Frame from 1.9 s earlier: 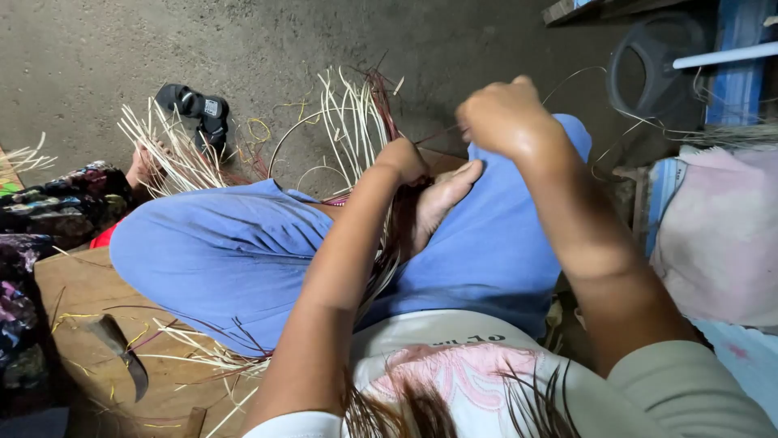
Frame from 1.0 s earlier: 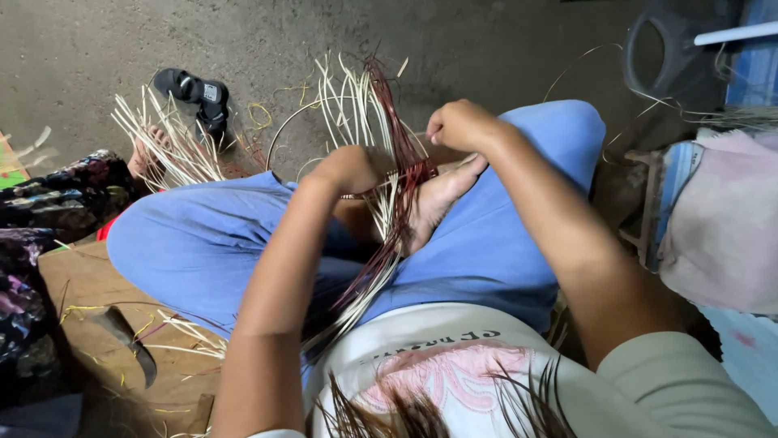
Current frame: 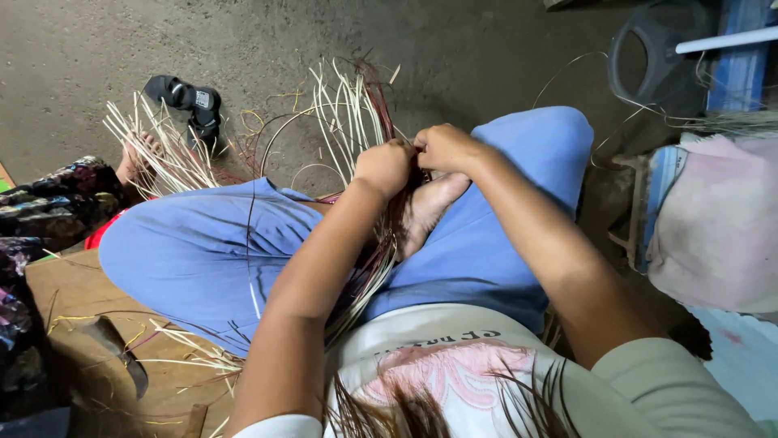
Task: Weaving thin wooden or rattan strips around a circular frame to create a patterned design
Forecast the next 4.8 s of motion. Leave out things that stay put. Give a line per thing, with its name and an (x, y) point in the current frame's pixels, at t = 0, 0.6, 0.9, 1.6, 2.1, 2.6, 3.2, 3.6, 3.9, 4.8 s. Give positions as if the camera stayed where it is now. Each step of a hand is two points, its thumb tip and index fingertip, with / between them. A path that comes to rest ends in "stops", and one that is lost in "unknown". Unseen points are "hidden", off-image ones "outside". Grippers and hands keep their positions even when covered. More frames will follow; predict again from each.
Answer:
hoop weaving with cream and red rattan strips: (387, 209) (358, 179) (353, 178) (385, 206) (358, 153) (356, 168) (384, 194) (389, 192) (356, 152) (370, 167)
thin dark red weaving strip: (250, 219) (254, 228) (309, 204) (323, 210) (303, 224) (341, 214) (431, 145) (311, 201) (333, 177) (435, 135)
left hand: (402, 161)/(406, 158) (409, 151)/(408, 160) (412, 154)/(408, 159) (431, 145)/(408, 157) (425, 159)/(410, 163) (411, 150)/(403, 158) (416, 145)/(409, 157) (422, 150)/(407, 154) (412, 148)/(403, 154) (409, 194)/(424, 185)
right hand: (417, 160)/(419, 155) (420, 163)/(422, 165) (429, 148)/(428, 155) (406, 127)/(409, 122) (407, 110)/(410, 107) (412, 159)/(418, 158) (517, 3)/(522, 5) (357, 107)/(339, 92) (416, 145)/(417, 152) outside

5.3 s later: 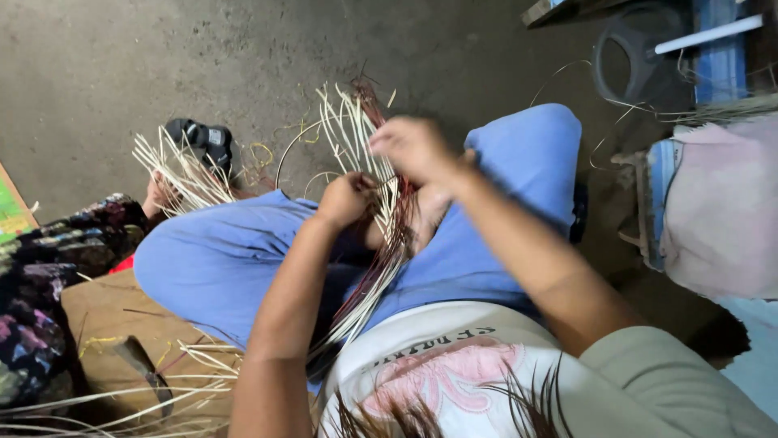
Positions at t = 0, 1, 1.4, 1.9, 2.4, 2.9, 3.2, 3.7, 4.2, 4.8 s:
thin dark red weaving strip: (379, 189) (379, 187) (382, 187) (379, 185) (382, 187) (380, 187) (381, 186) (379, 186) (344, 189) (305, 194)
left hand: (374, 194)/(373, 187) (367, 200)/(369, 196) (367, 198)/(368, 195) (363, 194)/(361, 190) (364, 196)/(361, 191) (363, 196)/(362, 191) (364, 195)/(361, 191) (363, 196)/(361, 193) (282, 214)/(282, 217) (183, 228)/(190, 221)
right hand: (368, 147)/(369, 139) (429, 166)/(425, 167) (424, 161)/(420, 158) (426, 162)/(423, 162) (428, 165)/(425, 163) (427, 165)/(425, 165) (426, 162)/(422, 160) (424, 146)/(422, 139) (416, 162)/(413, 158) (398, 131)/(398, 123)

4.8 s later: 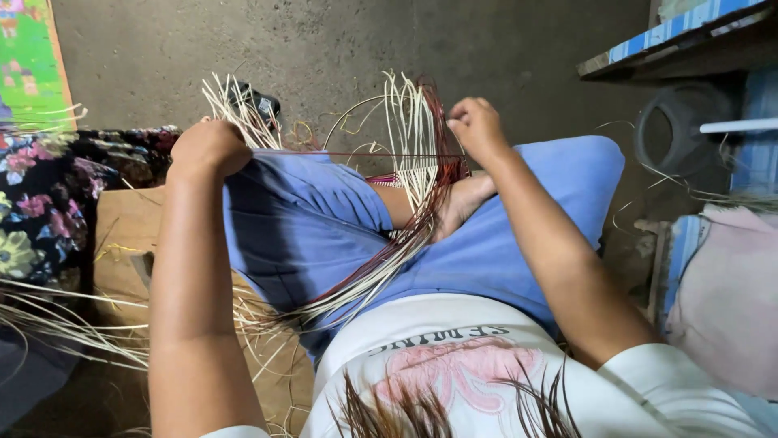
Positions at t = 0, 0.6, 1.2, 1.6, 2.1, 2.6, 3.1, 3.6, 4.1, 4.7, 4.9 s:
hoop weaving with cream and red rattan strips: (419, 178) (417, 187) (416, 183) (416, 181) (417, 185) (415, 195) (416, 195) (420, 180) stops
thin dark red weaving strip: (353, 153) (371, 144) (387, 155) (387, 156) hidden hidden hidden (418, 164) stops
left hand: (238, 149)/(243, 148) (340, 140)/(344, 145) (383, 156)/(386, 157) (378, 159)/(379, 165) (380, 161)/(384, 165) (383, 167)/(393, 172) (390, 173)/(396, 172) (384, 165)/(392, 170) (375, 170)/(378, 171) (370, 174)/(366, 171) (371, 174)/(368, 173)
right hand: (451, 122)/(453, 113) (392, 149)/(396, 152) (395, 154)/(400, 161) (392, 148)/(387, 148) (393, 150)/(392, 152) (400, 171)/(400, 165) (400, 172)/(401, 168) (466, 148)/(463, 145) (458, 149)/(460, 144) (464, 153)/(464, 153) (465, 154)/(465, 158)

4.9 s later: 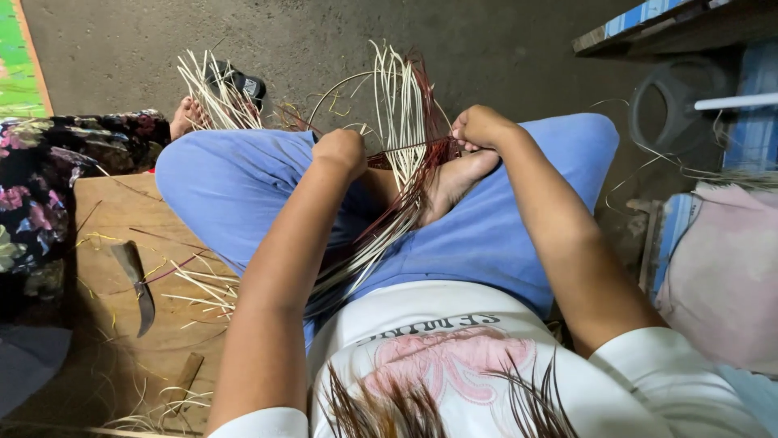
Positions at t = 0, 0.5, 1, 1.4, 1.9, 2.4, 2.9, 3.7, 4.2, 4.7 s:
thin dark red weaving strip: (407, 146) (401, 148) (390, 144) (353, 135) (409, 146) (405, 150) (399, 154) hidden hidden hidden
left hand: (358, 156)/(355, 155) (348, 148)/(342, 146) (334, 141)/(324, 135) (233, 118)/(218, 125) (205, 135)/(203, 146) (195, 166)/(193, 167) (279, 134)/(295, 124) (393, 163)/(390, 161) stops
right hand: (455, 134)/(455, 138) (450, 134)/(448, 126) (455, 139)/(452, 135) (461, 135)/(454, 140) (455, 141)/(452, 138) (456, 143)/(454, 140) (440, 118)/(442, 108) (392, 148)/(392, 144) (388, 141)/(389, 141) (383, 141)/(389, 138)

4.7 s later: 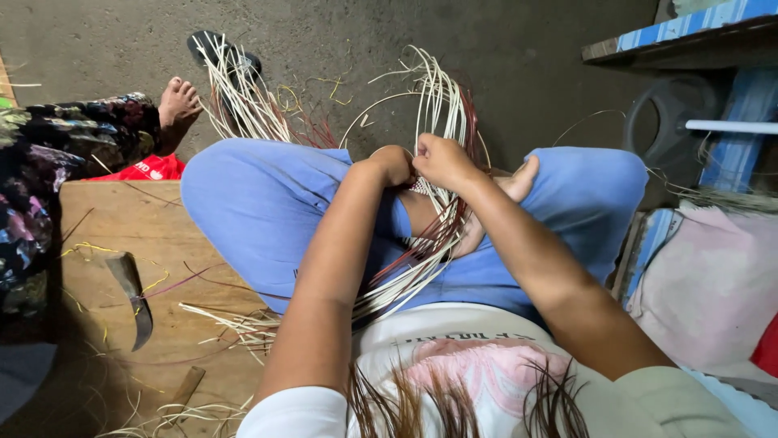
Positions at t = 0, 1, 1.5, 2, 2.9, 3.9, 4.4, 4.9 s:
left hand: (413, 180)/(415, 175) (417, 177)/(416, 174) (415, 171)/(412, 173) (427, 179)/(425, 172) (424, 172)/(421, 167) (419, 172)/(413, 171) (408, 170)/(406, 172) (425, 169)/(416, 148)
right hand: (416, 161)/(421, 157) (430, 156)/(428, 151) (421, 180)/(427, 183) (434, 125)/(437, 124) (426, 169)/(428, 164) (424, 193)/(430, 192) (434, 171)/(433, 173) (433, 166)/(432, 162)

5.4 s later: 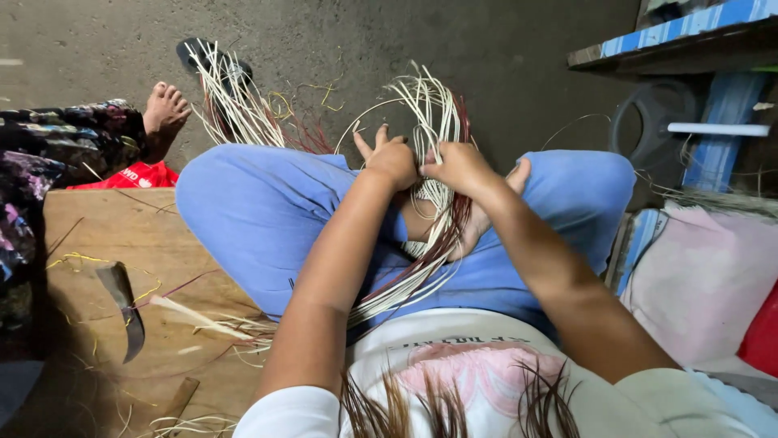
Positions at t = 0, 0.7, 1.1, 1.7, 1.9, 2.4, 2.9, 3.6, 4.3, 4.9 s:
left hand: (409, 169)/(416, 162) (422, 174)/(417, 163) (417, 174)/(424, 150) (419, 173)/(421, 163) (414, 166)/(418, 161) (423, 175)/(417, 162) (418, 172)/(418, 161) (414, 170)/(422, 165) (423, 169)/(426, 149) (424, 175)/(425, 165)
right hand: (420, 169)/(429, 163) (426, 182)/(422, 178) (429, 199)/(442, 197) (428, 153)/(428, 149) (421, 164)/(427, 157) (423, 175)/(426, 173) (428, 174)/(430, 177) (427, 166)/(433, 161) (428, 197)/(443, 193) (434, 156)/(438, 153)

